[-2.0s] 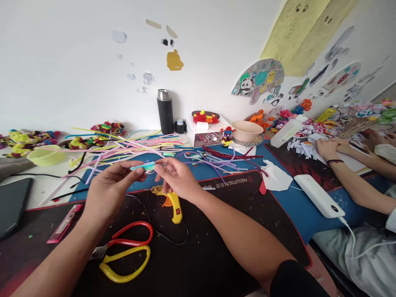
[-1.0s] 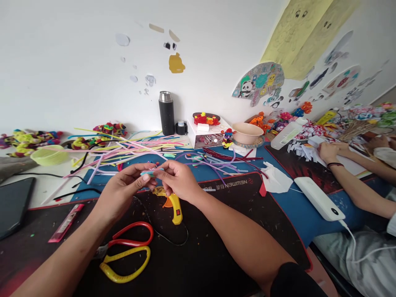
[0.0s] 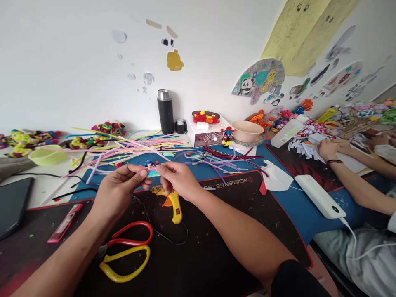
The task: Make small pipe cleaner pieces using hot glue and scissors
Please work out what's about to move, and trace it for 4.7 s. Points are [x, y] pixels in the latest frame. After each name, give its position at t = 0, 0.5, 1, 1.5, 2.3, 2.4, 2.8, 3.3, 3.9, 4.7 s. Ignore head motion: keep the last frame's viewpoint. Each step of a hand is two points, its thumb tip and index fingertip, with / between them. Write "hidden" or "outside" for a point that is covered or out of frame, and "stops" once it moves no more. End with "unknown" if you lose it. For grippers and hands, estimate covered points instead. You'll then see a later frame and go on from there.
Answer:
right hand: [154, 165]/[158, 177] [153, 165]/[154, 173] [153, 165]/[155, 174] [153, 168]/[152, 173] [152, 169]/[148, 172] [155, 164]/[151, 170] [150, 169]/[150, 164] [148, 173]/[155, 174] [147, 176]/[151, 177] [150, 174]/[153, 176]

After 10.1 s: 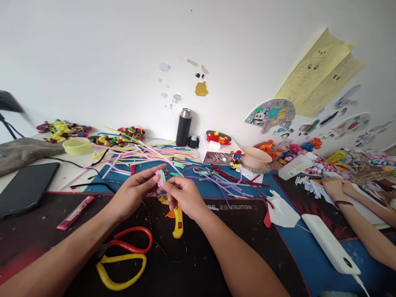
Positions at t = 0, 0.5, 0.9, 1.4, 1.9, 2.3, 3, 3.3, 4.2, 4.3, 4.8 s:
small pink, green and blue pipe cleaner piece: [160, 177] [161, 177] [159, 175] [162, 175] [162, 178] [163, 179] [161, 178] [161, 175] [160, 177] [160, 177] [151, 171]
left hand: [161, 176]/[167, 166] [163, 175]/[167, 166] [162, 175]/[161, 168] [162, 176]/[163, 171] [158, 172]/[160, 176] [161, 174]/[159, 180] [157, 171]/[160, 173] [160, 179]/[161, 174] [161, 181]/[161, 179] [160, 181]/[160, 178] [151, 172]/[151, 173]
right hand: [161, 182]/[163, 191] [160, 181]/[163, 191] [166, 176]/[166, 186] [166, 177]/[167, 184] [165, 178]/[167, 186] [166, 178]/[166, 186] [163, 180]/[166, 189] [164, 179]/[164, 189] [162, 181]/[163, 188] [163, 180]/[163, 188] [169, 183]/[171, 194]

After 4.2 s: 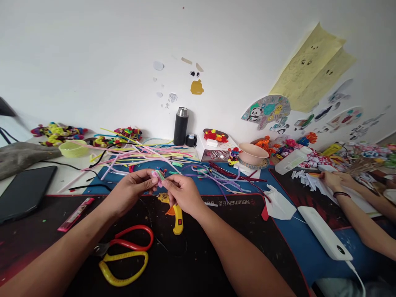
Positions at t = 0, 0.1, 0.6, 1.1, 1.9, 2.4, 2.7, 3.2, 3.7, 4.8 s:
small pink, green and blue pipe cleaner piece: [158, 177] [158, 176] [148, 170] [148, 173] [144, 170] [146, 170] [144, 169] [147, 169] [144, 167] [142, 167]
yellow hot glue gun: [176, 208] [176, 208] [176, 208] [174, 205] [182, 189] [183, 175] [174, 157] [179, 162] [175, 164] [171, 167]
left hand: [159, 180]/[159, 178] [158, 179]/[158, 177] [149, 172]/[149, 173] [151, 174]/[151, 177] [144, 170]/[144, 173] [147, 171]/[146, 174] [146, 170]/[145, 173] [147, 169]/[144, 171] stops
right hand: [160, 180]/[161, 187] [161, 179]/[161, 186] [167, 182]/[170, 193] [170, 215]/[186, 219] [183, 190]/[188, 201] [187, 176]/[184, 186] [176, 156]/[169, 163] [178, 162]/[168, 169] [176, 163]/[169, 179] [169, 167]/[165, 182]

